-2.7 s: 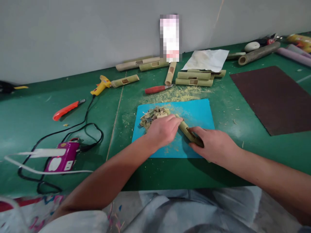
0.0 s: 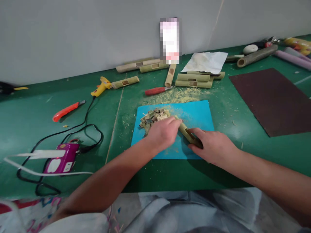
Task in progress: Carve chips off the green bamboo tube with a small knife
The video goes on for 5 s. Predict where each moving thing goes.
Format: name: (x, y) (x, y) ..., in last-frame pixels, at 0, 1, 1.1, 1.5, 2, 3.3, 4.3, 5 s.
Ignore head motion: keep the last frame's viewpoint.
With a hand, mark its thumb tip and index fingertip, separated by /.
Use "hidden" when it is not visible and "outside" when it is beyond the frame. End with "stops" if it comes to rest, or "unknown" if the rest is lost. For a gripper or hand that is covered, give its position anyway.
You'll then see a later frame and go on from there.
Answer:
left hand: (178, 123)/(180, 122) (176, 120)/(177, 118) (177, 122)/(178, 120) (178, 123)/(179, 121) (178, 124)/(180, 123) (177, 124)/(178, 122) (171, 119)/(174, 116) (175, 123)/(176, 121)

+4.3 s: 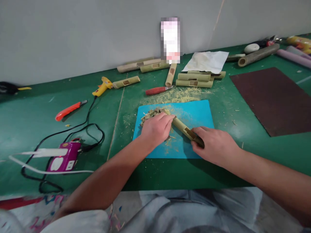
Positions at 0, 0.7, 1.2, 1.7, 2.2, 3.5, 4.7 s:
small dark carving tool: (174, 118) hidden hidden hidden (176, 116) (176, 114) (185, 126)
left hand: (171, 119)/(174, 116) (175, 123)/(176, 121) (178, 127)/(180, 124) (176, 124)/(178, 121) (176, 122)/(177, 120) (177, 122)/(179, 119) (179, 124)/(182, 121)

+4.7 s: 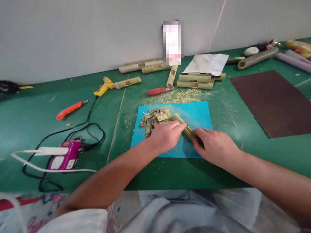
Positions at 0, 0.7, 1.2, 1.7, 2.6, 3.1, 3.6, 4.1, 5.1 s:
small dark carving tool: (186, 126) (179, 117) (176, 112) (179, 115) hidden hidden (178, 115) (177, 113) (179, 115)
left hand: (180, 124)/(182, 121) (176, 119)/(179, 117) (177, 116)/(178, 115) (178, 119)/(180, 117) (179, 121)/(181, 119) (178, 122)/(180, 119) (178, 121)/(180, 118) (178, 121)/(180, 119) (180, 123)/(182, 120)
right hand: (195, 138)/(195, 136) (196, 138)/(195, 136) (195, 138)/(190, 128) (195, 139)/(189, 127) (195, 140)/(188, 127) (195, 139)/(189, 128) (195, 139)/(190, 129) (195, 139)/(191, 130) (194, 140)/(195, 136)

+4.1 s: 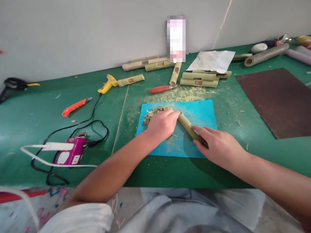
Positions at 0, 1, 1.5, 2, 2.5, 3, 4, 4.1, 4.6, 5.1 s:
small dark carving tool: (180, 113) (182, 115) (192, 129) (191, 128) (182, 116) (189, 122) (181, 113) (187, 123) (180, 112) (191, 127)
left hand: (181, 121)/(182, 118) (182, 123)/(184, 120) (185, 128)/(188, 125) (184, 126)/(186, 122) (182, 123)/(184, 120) (184, 127)/(187, 123) (180, 121)/(182, 118) (182, 124)/(185, 121) (181, 122)/(182, 118) (183, 125)/(187, 122)
right hand: (197, 140)/(193, 130) (197, 140)/(197, 136) (197, 140)/(201, 139) stops

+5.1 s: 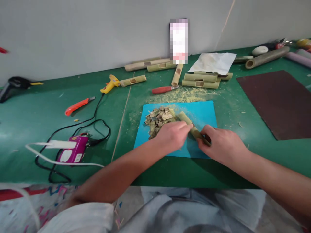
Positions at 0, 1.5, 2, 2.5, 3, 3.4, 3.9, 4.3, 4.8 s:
small dark carving tool: (193, 126) (189, 120) (191, 125) (182, 114) (180, 111) (185, 116) (181, 111) (190, 123) (188, 121)
left hand: (185, 124)/(189, 121) (185, 124)/(188, 121) (184, 124)/(188, 120) (182, 120)/(184, 116) (179, 116)/(180, 113) (182, 119)/(183, 115) (181, 117)/(182, 114) (183, 121)/(187, 118) (183, 120)/(185, 117)

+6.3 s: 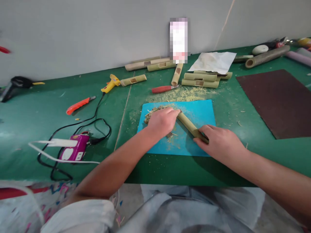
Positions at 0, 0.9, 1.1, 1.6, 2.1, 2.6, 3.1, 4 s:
small dark carving tool: (180, 112) (183, 118) (179, 113) (180, 112) (185, 119) (189, 125) (188, 125) hidden
left hand: (180, 119)/(181, 117) (179, 120)/(182, 116) (179, 120)/(181, 117) (179, 120)/(181, 117) (181, 122)/(184, 119) (181, 123)/(185, 120) (181, 124)/(185, 120) (171, 115)/(171, 116)

